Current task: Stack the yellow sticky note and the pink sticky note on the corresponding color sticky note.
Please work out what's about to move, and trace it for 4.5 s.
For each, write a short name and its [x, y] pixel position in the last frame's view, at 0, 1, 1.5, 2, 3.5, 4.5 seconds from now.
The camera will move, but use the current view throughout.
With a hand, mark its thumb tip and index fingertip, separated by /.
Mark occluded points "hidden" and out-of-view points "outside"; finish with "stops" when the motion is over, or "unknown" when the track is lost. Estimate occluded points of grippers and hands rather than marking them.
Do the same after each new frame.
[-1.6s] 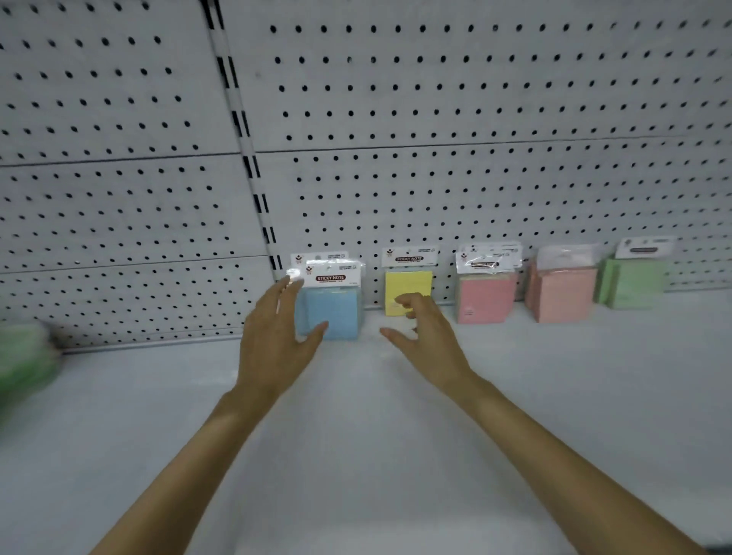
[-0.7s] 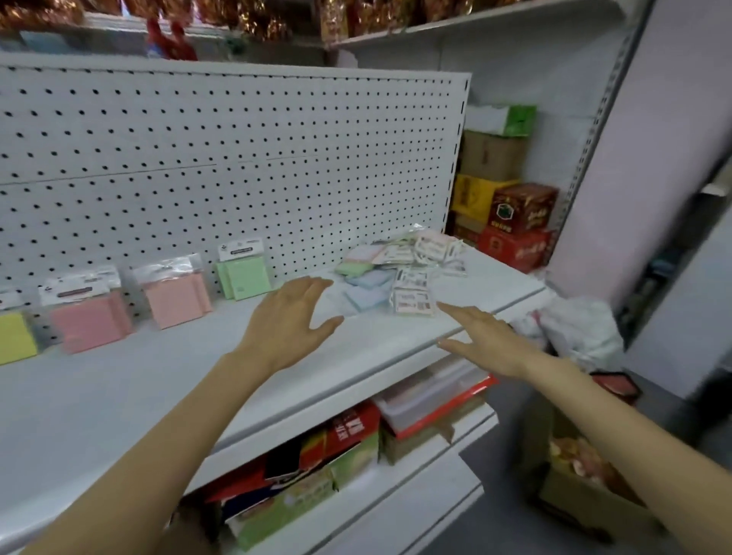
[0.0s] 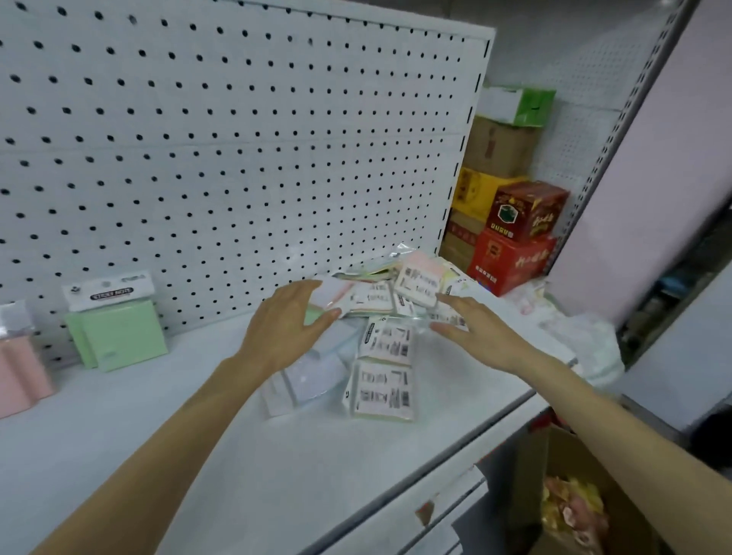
yellow sticky note pack: [368, 276] [387, 270] [393, 263] [399, 253] hidden outside
bright pink sticky note pack: [417, 285] [417, 289] [430, 294] [438, 289] outside outside
left hand: [336, 308]/[319, 278] [387, 264]/[371, 261] [388, 248]/[380, 269] [371, 230]/[362, 271] unknown
right hand: [431, 323]/[435, 293] [417, 295]/[425, 274] [436, 290]/[437, 282] [453, 277]/[448, 277] outside outside

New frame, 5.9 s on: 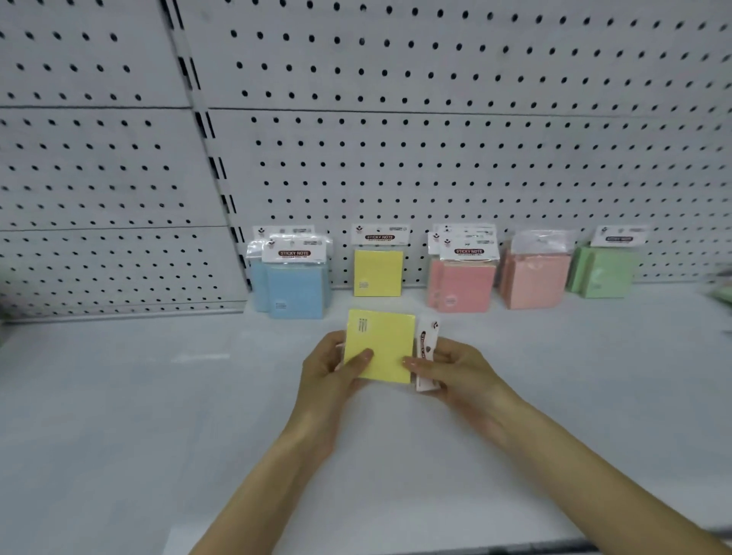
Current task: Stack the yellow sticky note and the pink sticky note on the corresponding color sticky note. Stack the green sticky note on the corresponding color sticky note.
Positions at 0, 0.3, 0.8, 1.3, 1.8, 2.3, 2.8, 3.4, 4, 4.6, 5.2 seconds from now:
yellow sticky note pack: [383, 347] [359, 319] [371, 275] stops
left hand: [368, 354]/[366, 340] [340, 324]/[334, 319] [312, 325]/[305, 303] [310, 326]/[303, 294] [414, 327]/[389, 285] outside outside outside outside outside outside
right hand: [401, 366]/[396, 352] [373, 324]/[382, 313] [385, 270]/[379, 249] [387, 285]/[375, 229] [490, 313]/[487, 251] outside outside outside outside outside outside

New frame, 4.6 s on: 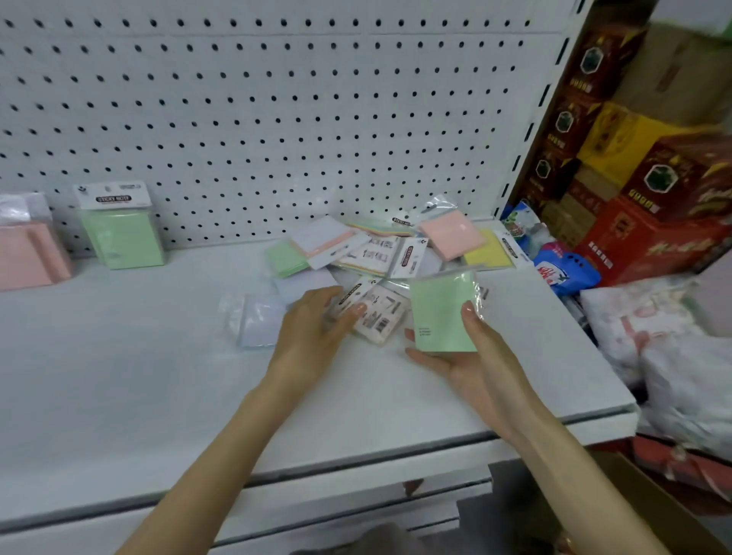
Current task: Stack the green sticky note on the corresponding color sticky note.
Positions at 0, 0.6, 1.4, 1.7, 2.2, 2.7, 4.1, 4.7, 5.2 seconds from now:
green sticky note pack: [444, 312] [452, 311] [171, 493] outside outside outside [158, 238] stops
green sticky note pack: [376, 310] [362, 313] outside outside outside outside [80, 257] [114, 242] [119, 245]
left hand: [356, 307]/[344, 292] [326, 296]/[344, 302] outside outside outside outside [66, 257]/[59, 226] [109, 241]/[80, 192] [84, 287]/[75, 231]
right hand: [460, 299]/[426, 299] [480, 289]/[435, 291] [201, 470]/[127, 485] outside outside outside [133, 254]/[137, 239] [146, 248]/[177, 195] [219, 306]/[235, 245]

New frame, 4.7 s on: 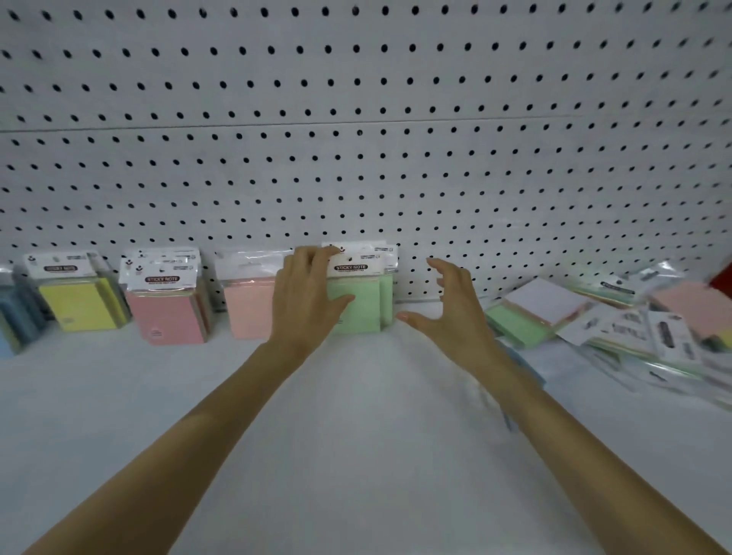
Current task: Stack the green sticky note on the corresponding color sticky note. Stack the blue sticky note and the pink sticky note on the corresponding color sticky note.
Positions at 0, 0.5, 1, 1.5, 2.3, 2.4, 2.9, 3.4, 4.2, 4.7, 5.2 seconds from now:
pale pink sticky note pack: [697, 308] [697, 308] [697, 308] [697, 308] [713, 309] [726, 312] outside outside outside [560, 534] [252, 478]
blue sticky note pack: [633, 332] [633, 332] [633, 332] [633, 332] [633, 332] [633, 332] [649, 324] [719, 325] outside outside outside
left hand: [349, 298]/[332, 251] [398, 361]/[374, 299] [698, 542]/[588, 412] [624, 322]/[580, 289] [724, 360]/[638, 310] outside/[643, 313] [679, 340]/[648, 325] [676, 307]/[709, 347] [663, 352]/[692, 373] outside/[410, 535] outside/[92, 553]
right hand: [399, 311]/[425, 258] [524, 390]/[516, 320] outside outside [713, 327]/[725, 297] [724, 330]/outside outside outside outside outside/[528, 523] [247, 515]/[238, 473]

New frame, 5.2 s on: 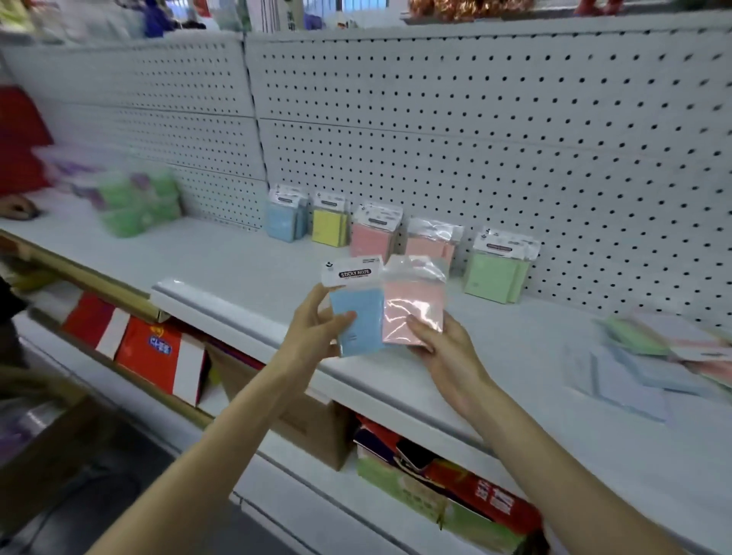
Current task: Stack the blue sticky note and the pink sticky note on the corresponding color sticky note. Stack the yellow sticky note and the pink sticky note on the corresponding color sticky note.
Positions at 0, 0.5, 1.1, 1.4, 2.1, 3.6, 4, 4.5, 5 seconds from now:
pale pink sticky note pack: [413, 310] [431, 264] stops
blue sticky note pack: [357, 316] [341, 282] [343, 265] [327, 262] [276, 231] [278, 223] stops
pale pink sticky note pack: [687, 336] [687, 336] [687, 336] [687, 336] [687, 336] [687, 336] [687, 336] [687, 336] [708, 348]
left hand: [352, 313]/[352, 289] [328, 285]/[328, 259] [323, 263]/[331, 236] [303, 259]/[314, 236] [261, 229]/[263, 204] [416, 332]/[434, 301] [578, 430]/[596, 376] [719, 356]/[700, 315] [721, 348]/[691, 325]
right hand: [409, 318]/[408, 302] [425, 275]/[445, 259] [419, 268]/[460, 248] [380, 259]/[397, 244] [269, 236]/[278, 234] [495, 399]/[536, 364] outside outside outside

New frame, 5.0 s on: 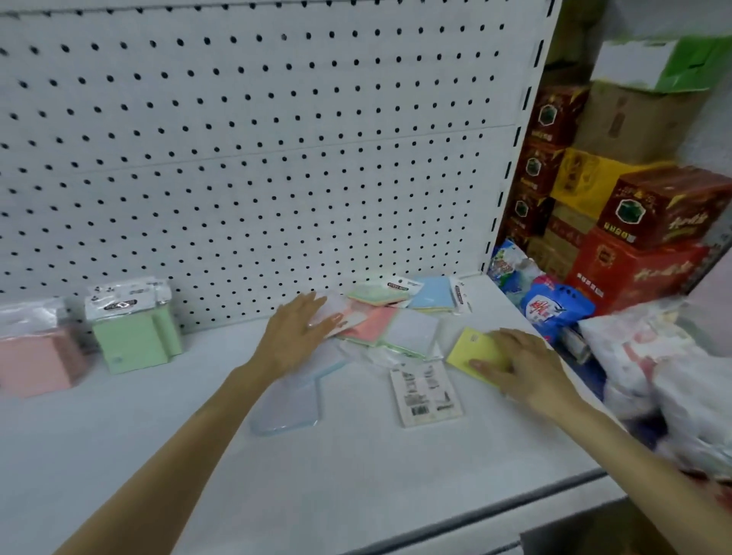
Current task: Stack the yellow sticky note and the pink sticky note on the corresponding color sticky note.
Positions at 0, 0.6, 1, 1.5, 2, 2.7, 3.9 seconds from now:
yellow sticky note pack: [478, 354] [480, 356] [490, 354] [446, 349] [252, 478] outside outside
pale pink sticky note pack: [340, 314] [330, 316] [327, 317] [281, 333] [196, 524] outside outside
left hand: [338, 316]/[325, 298] [339, 324]/[318, 301] [332, 322]/[318, 303] [262, 316]/[268, 330] [169, 483]/[196, 503] outside outside
right hand: [469, 361]/[488, 336] [469, 363]/[487, 335] [477, 357]/[492, 330] [449, 340]/[443, 313] [237, 473]/[228, 435] outside outside

